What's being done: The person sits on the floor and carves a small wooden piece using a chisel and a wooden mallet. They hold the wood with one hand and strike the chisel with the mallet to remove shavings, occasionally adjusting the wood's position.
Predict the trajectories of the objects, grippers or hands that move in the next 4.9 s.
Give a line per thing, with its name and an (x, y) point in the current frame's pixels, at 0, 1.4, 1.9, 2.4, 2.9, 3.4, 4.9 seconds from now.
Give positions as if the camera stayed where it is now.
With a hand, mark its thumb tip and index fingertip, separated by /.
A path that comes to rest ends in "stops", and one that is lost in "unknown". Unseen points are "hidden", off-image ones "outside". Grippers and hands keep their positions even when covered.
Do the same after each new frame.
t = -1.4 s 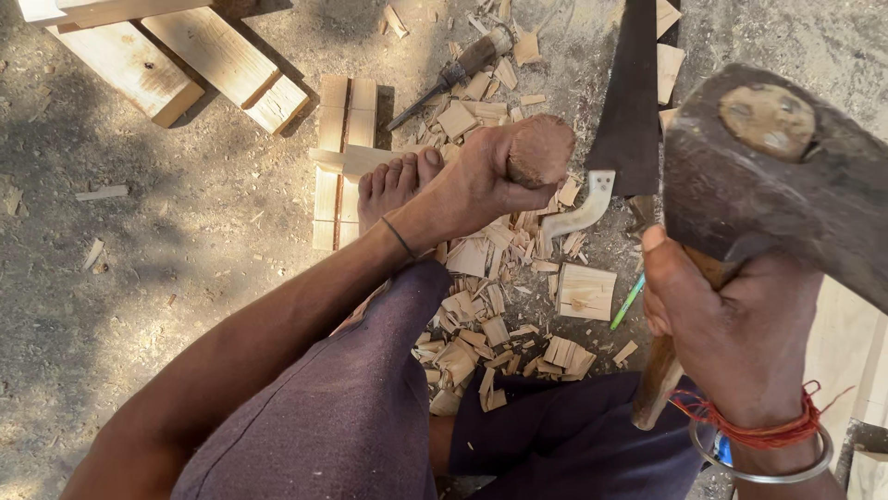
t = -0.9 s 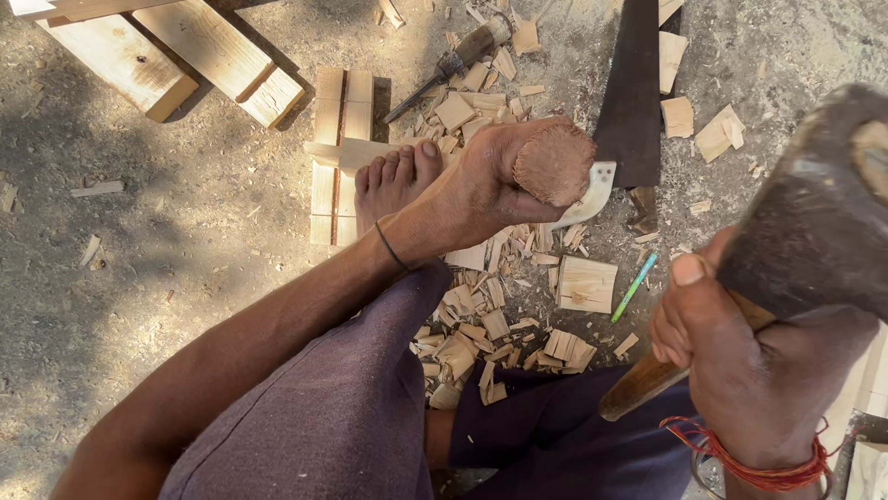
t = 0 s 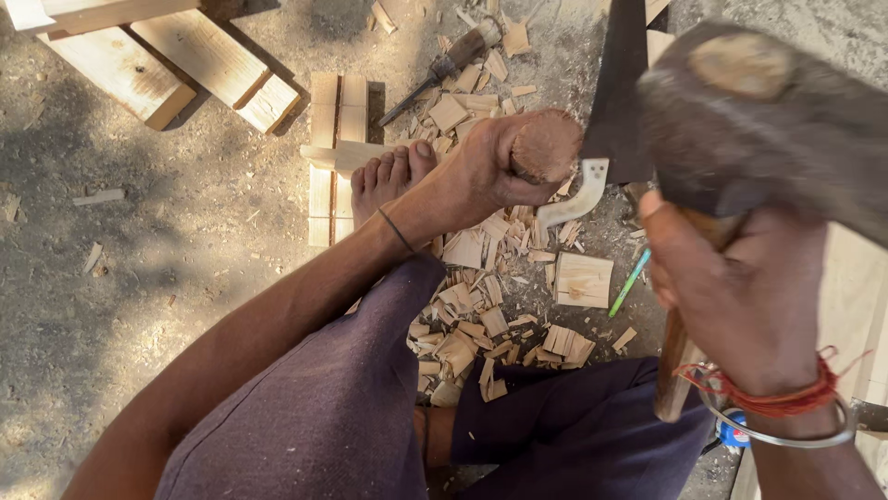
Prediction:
iron adze hammer with wooden handle: (735, 181) (724, 307) (690, 194) (755, 220) (693, 180) (699, 281) (742, 289)
wide chisel with worn wooden handle: (537, 150) (516, 153) (538, 150) (521, 145) (519, 153) (570, 157) (285, 156)
left hand: (568, 186)/(570, 147) (553, 195)/(540, 164) (557, 196)/(567, 136) (551, 187)/(544, 157) (546, 193)/(544, 159) (577, 189)/(583, 142) (322, 184)/(333, 145)
right hand: (653, 223)/(667, 241) (647, 247)/(647, 273) (606, 196)/(623, 176) (638, 190)/(652, 145) (622, 180)/(627, 189) (606, 242)/(621, 261) (659, 248)/(666, 267)

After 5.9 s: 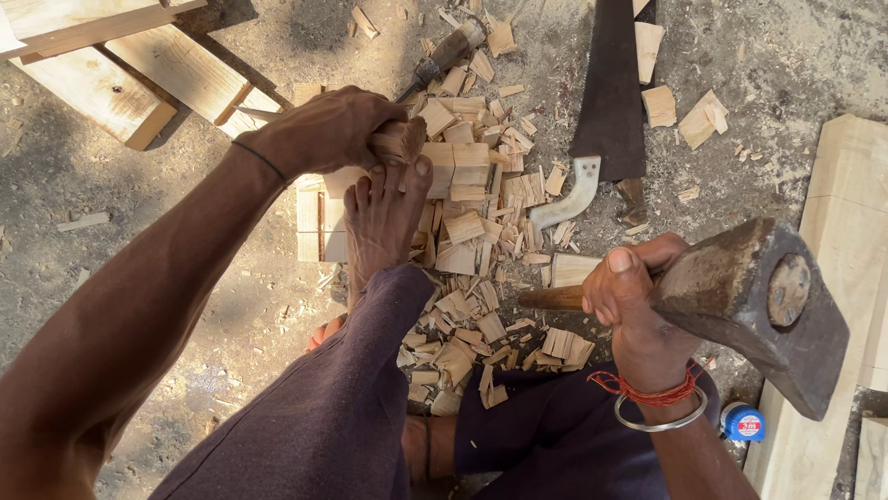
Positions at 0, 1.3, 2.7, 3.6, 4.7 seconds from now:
iron adze hammer with wooden handle: (715, 296) (735, 301) (726, 294) (725, 300) (764, 249)
wide chisel with worn wooden handle: (375, 136) (350, 120) (538, 60) (533, 65) (532, 56)
left hand: (380, 170)/(400, 121) (358, 158)/(355, 114) (596, 79)/(575, 44) (587, 105)/(574, 56) (578, 98)/(567, 56)
right hand: (621, 252)/(629, 273) (641, 254)/(648, 274) (640, 251)/(646, 271) (635, 267)/(641, 280) (772, 111)/(758, 197)

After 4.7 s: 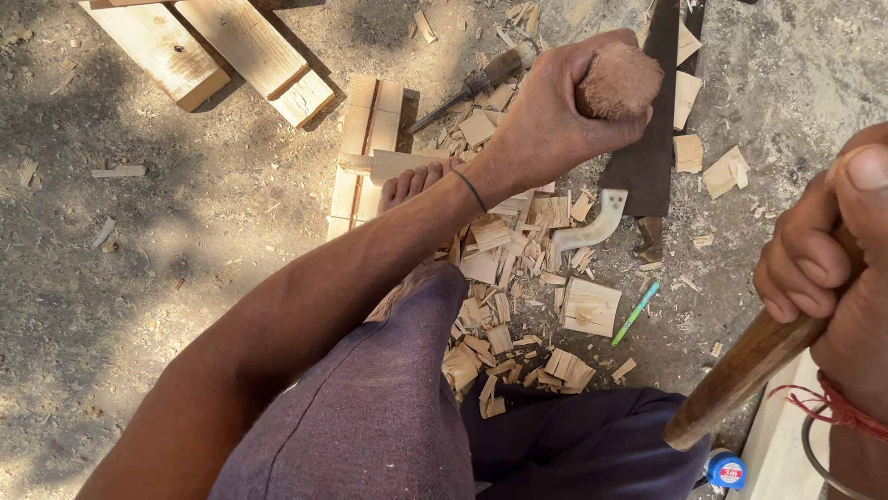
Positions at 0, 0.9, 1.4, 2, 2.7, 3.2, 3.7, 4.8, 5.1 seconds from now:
iron adze hammer with wooden handle: (812, 299) (744, 369) (740, 391) (836, 319) (804, 285) (758, 273) (746, 369) (748, 357) (744, 354)
wide chisel with worn wooden handle: (610, 89) (602, 89) (598, 81) (611, 129) (598, 122) (563, 64) (581, 86) (597, 104) (590, 92)
left hand: (648, 134)/(644, 94) (646, 119)/(633, 77) (641, 122)/(634, 76) (638, 174)/(641, 122) (629, 151)/(622, 119) (615, 98)/(599, 64) (629, 115)/(603, 109) (635, 138)/(625, 88) (632, 128)/(625, 62)
right hand: (842, 176)/(810, 251) (675, 306)/(664, 332) (671, 324)/(658, 348) (823, 250)/(832, 248) outside/(843, 281) (655, 257)/(661, 275) (679, 317)/(673, 336) (675, 309)/(674, 324) (676, 305)/(673, 321)

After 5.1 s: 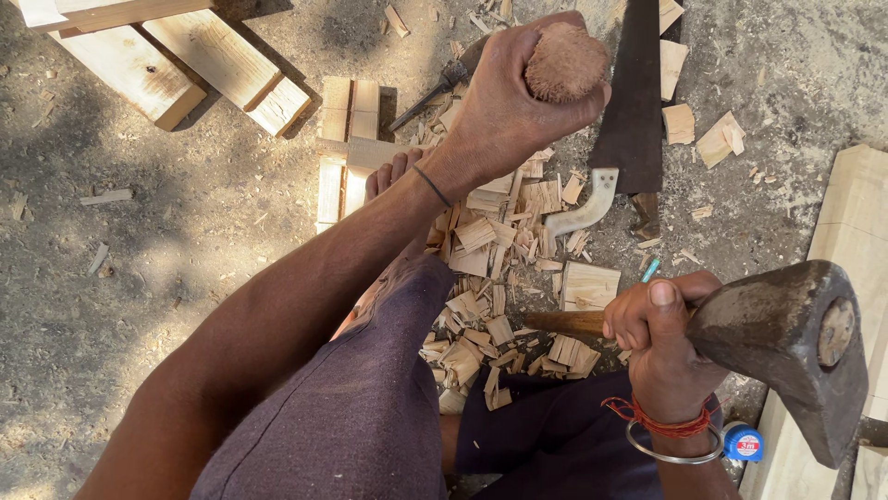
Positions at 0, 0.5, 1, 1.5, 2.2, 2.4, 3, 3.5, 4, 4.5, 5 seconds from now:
iron adze hammer with wooden handle: (735, 328) (760, 259) (705, 103) (688, 102) (673, 126) (848, 145) (761, 250) (760, 342) (754, 340) (818, 271) (760, 107)
wide chisel with worn wooden handle: (558, 71) (571, 70) (566, 87) (565, 91) (557, 120) (566, 98) (529, 64) (531, 66) (526, 63) (535, 53) (555, 80)
left hand: (604, 104)/(590, 37) (613, 105)/(603, 47) (610, 118)/(606, 69) (612, 123)/(604, 77) (602, 146)/(595, 99) (596, 132)/(591, 102) (578, 87)/(561, 70) (586, 78)/(569, 67) (584, 71)/(562, 55) (587, 66)/(561, 21) (591, 115)/(572, 73)
right hand: (663, 284)/(661, 300) (680, 238)/(682, 253) (663, 139)/(697, 200) (654, 124)/(688, 181) (628, 167)/(675, 211) (778, 121)/(774, 218) (662, 250)/(666, 266) (681, 299)/(672, 318) (674, 297)/(665, 311) (821, 205)/(781, 247) (717, 132)/(722, 191)

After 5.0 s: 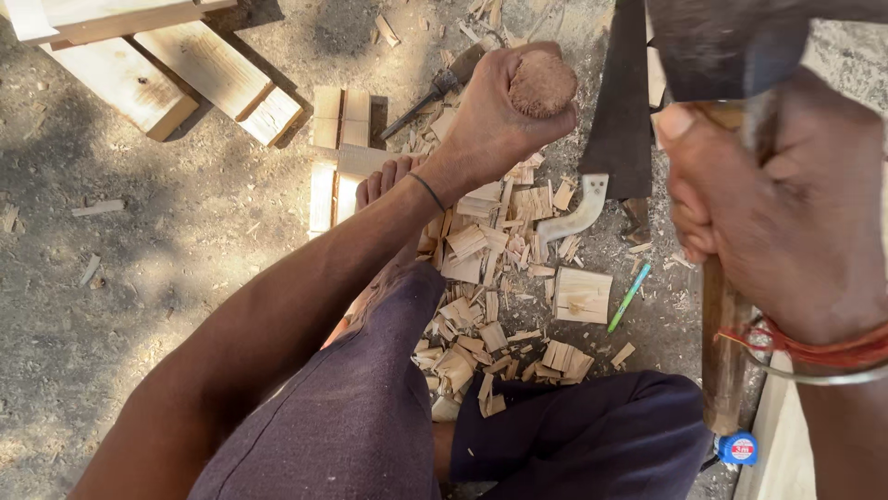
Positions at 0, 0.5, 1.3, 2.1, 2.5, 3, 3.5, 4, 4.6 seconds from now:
iron adze hammer with wooden handle: (728, 118) (668, 153) (746, 174) (643, 87) (788, 119) (826, 183) (710, 98) (662, 142) (728, 127)
wide chisel with worn wooden handle: (537, 90) (541, 113) (501, 66) (507, 68) (533, 82) (519, 78) (531, 85) (523, 127) (535, 124)
left hand: (573, 124)/(554, 83) (577, 139)/(570, 99) (557, 68)/(539, 71) (567, 90)/(545, 56) (564, 118)/(536, 46) (560, 99)/(535, 62) (573, 117)/(547, 76) (568, 158)/(536, 90) (566, 151)/(564, 126)
right hand: (687, 142)/(696, 199) (608, 191)/(622, 225) (685, 202)/(688, 279) (587, 80)/(606, 109) (656, 109)/(670, 166) (803, 95)/(789, 199) (640, 101)/(654, 137) (613, 198)/(637, 195) (645, 156)/(656, 189)

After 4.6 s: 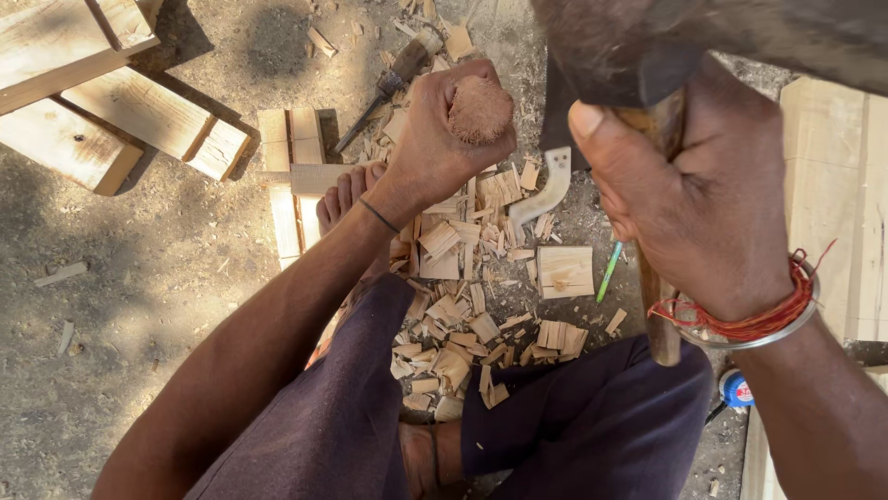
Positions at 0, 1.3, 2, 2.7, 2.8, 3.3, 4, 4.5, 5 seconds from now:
iron adze hammer with wooden handle: (652, 90) (700, 265) (712, 261) (730, 280) (727, 279) (726, 272) (723, 272) (730, 236) (678, 136)
wide chisel with worn wooden handle: (476, 114) (381, 147) (380, 157) (463, 76) (459, 87) (468, 100) (528, 121) (505, 134) (501, 144)
small notched wooden workpiece: (330, 178) (330, 178) (410, 209) (328, 202) stops
left hand: (512, 136)/(505, 111) (440, 169)/(433, 175) (463, 181)/(452, 166) (536, 90)/(482, 82) (535, 92)/(485, 103) (526, 124)/(502, 122) (571, 152)/(547, 123) (548, 169)/(537, 125) (542, 181)/(534, 150)
right hand: (577, 133)/(596, 164) (621, 226)/(624, 248) (632, 215)/(634, 238) (650, 234)/(656, 260) (653, 234)/(658, 260) (652, 226)/(658, 251) (655, 228)/(659, 253) (659, 227)/(665, 264) (645, 209)/(672, 266)

